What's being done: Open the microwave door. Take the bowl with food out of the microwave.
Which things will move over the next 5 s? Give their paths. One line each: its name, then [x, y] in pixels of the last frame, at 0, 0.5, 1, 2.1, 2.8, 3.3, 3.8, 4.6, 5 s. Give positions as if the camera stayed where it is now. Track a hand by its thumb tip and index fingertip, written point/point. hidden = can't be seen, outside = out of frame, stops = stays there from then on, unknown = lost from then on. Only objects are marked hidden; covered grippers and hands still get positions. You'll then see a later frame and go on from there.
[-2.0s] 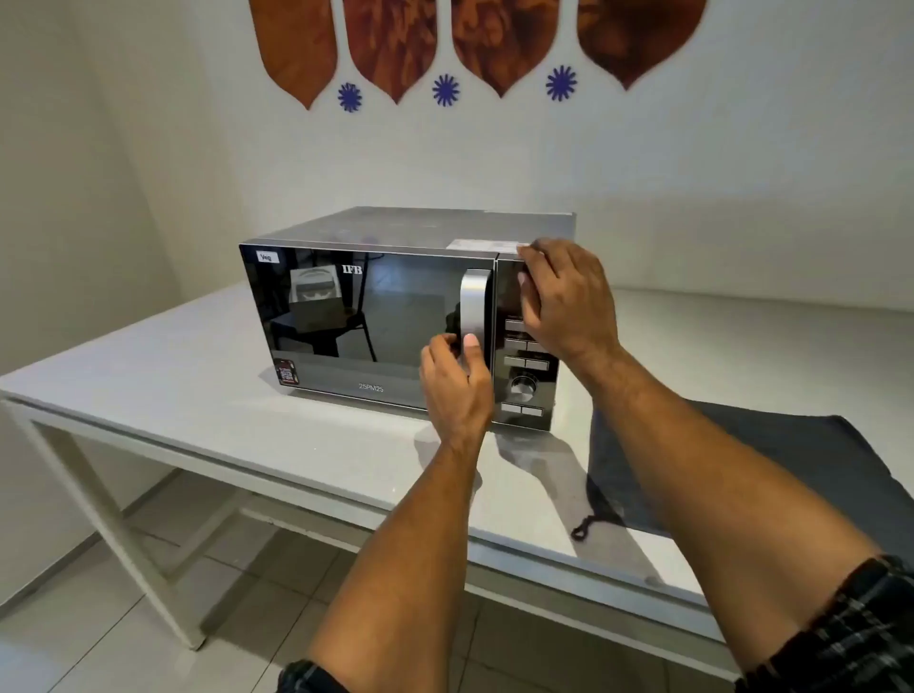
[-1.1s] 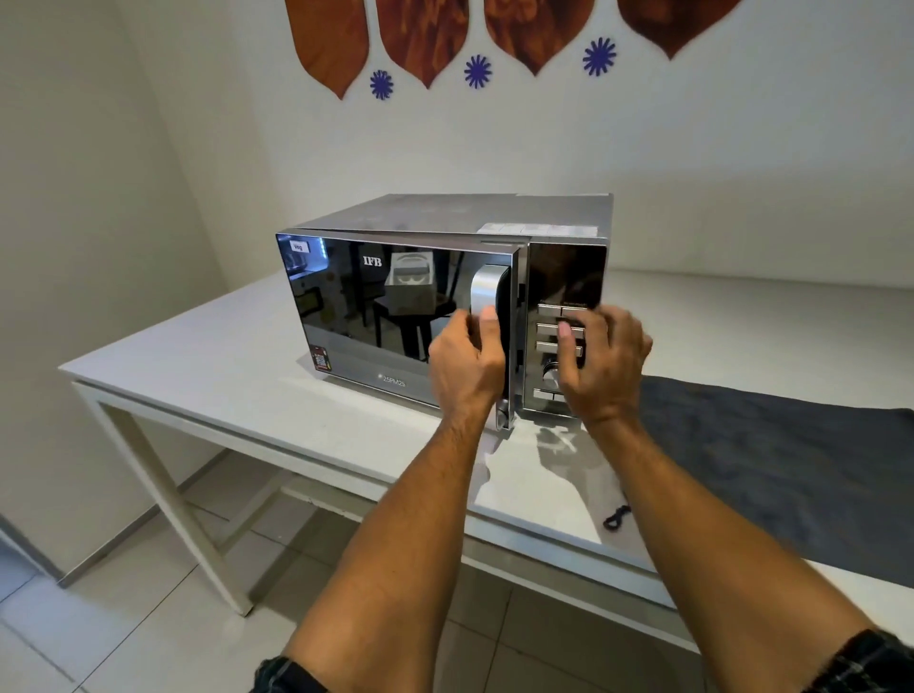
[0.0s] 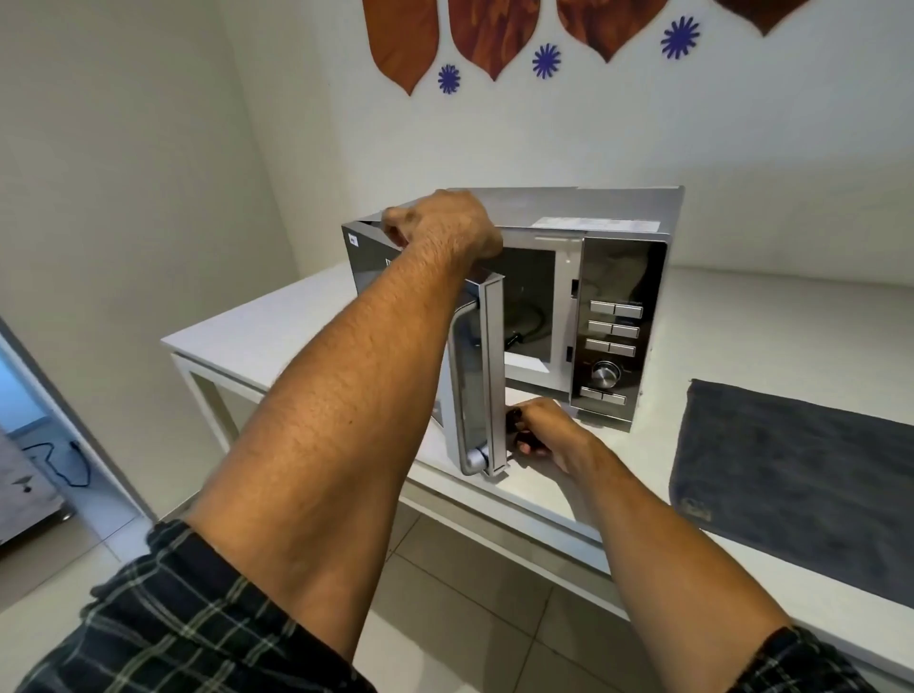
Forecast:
black glass microwave door with silver handle: [417, 340] [379, 379] [337, 377] [260, 353] [275, 349] stops
glass bowl with orange food: hidden [492, 304] [492, 304] [492, 304] [492, 304] [494, 304] [477, 328] [539, 409] [686, 441]
right hand: [511, 420]/[499, 431] [414, 423]/[406, 433] [383, 420]/[364, 420] [340, 377]/[332, 386] [514, 295]/[514, 295] [515, 282]/[511, 297] [500, 305]/[488, 319] [586, 384]/[566, 419] [764, 424]/[727, 464]

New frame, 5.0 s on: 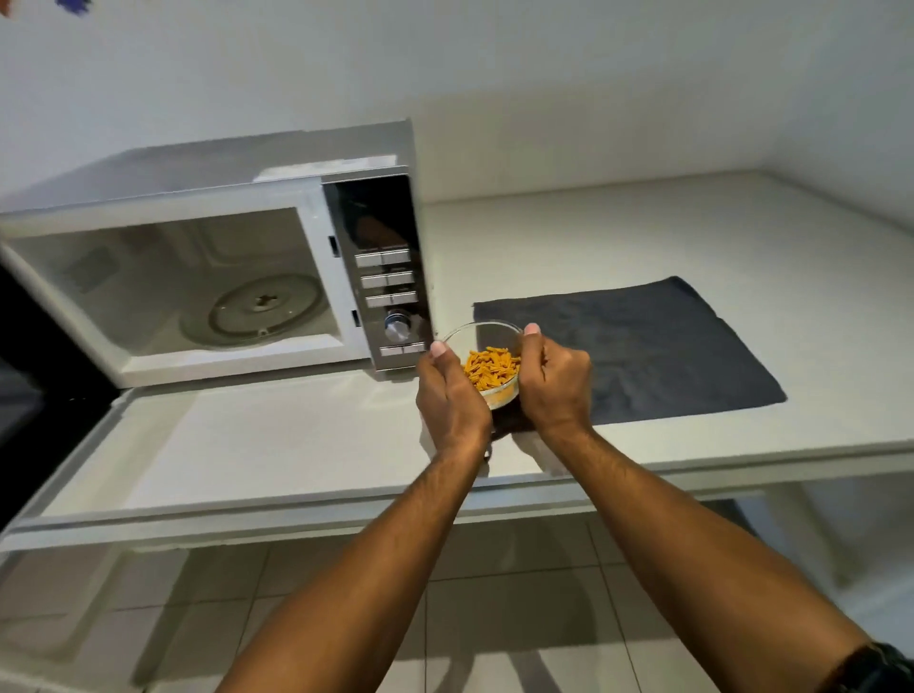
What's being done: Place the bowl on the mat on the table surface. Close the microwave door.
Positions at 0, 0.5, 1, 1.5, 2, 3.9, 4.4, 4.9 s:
black glass microwave door with silver handle: [29, 393] [29, 393] [29, 393] [29, 393] [29, 393] outside outside outside
glass bowl with orange food: [486, 364] [581, 324] [623, 314] stops
left hand: [431, 344]/[451, 352] [547, 284]/[546, 304] [595, 272]/[591, 300] [590, 292]/[564, 286] [495, 348]/[475, 307] outside unknown
right hand: [536, 326]/[521, 371] [634, 288]/[611, 328] [671, 286]/[650, 318] [660, 287]/[675, 268] [548, 332]/[563, 285] [48, 496]/[24, 508] [74, 499]/[70, 494] [169, 405]/[157, 400]

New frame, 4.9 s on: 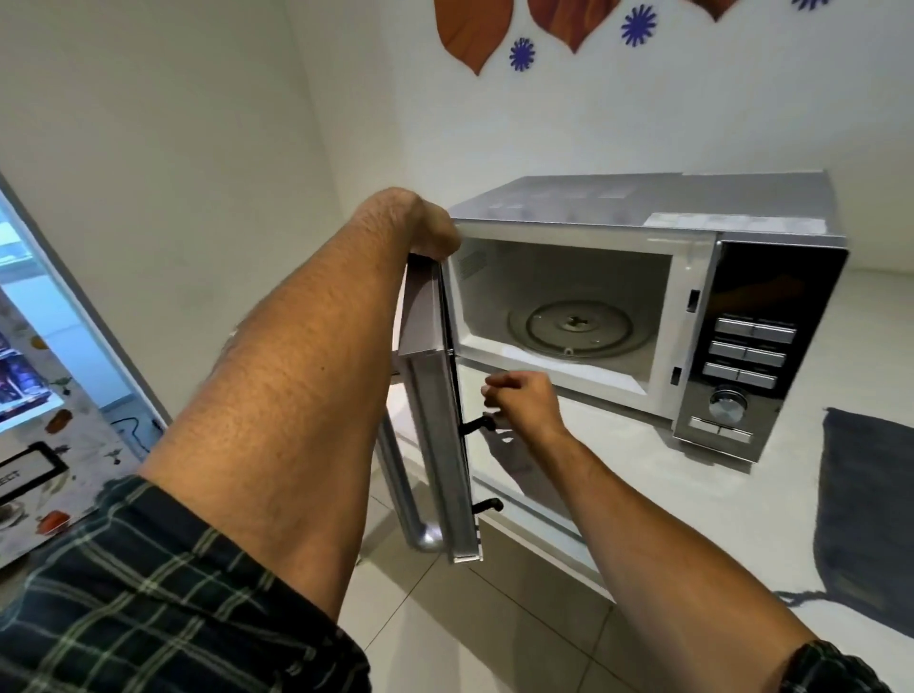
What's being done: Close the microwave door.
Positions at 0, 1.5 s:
black glass microwave door with silver handle: [426, 364] [554, 323]
left hand: [433, 250]/[433, 266] [622, 221]/[609, 201]
right hand: [492, 387]/[486, 380] [702, 243]/[752, 241]

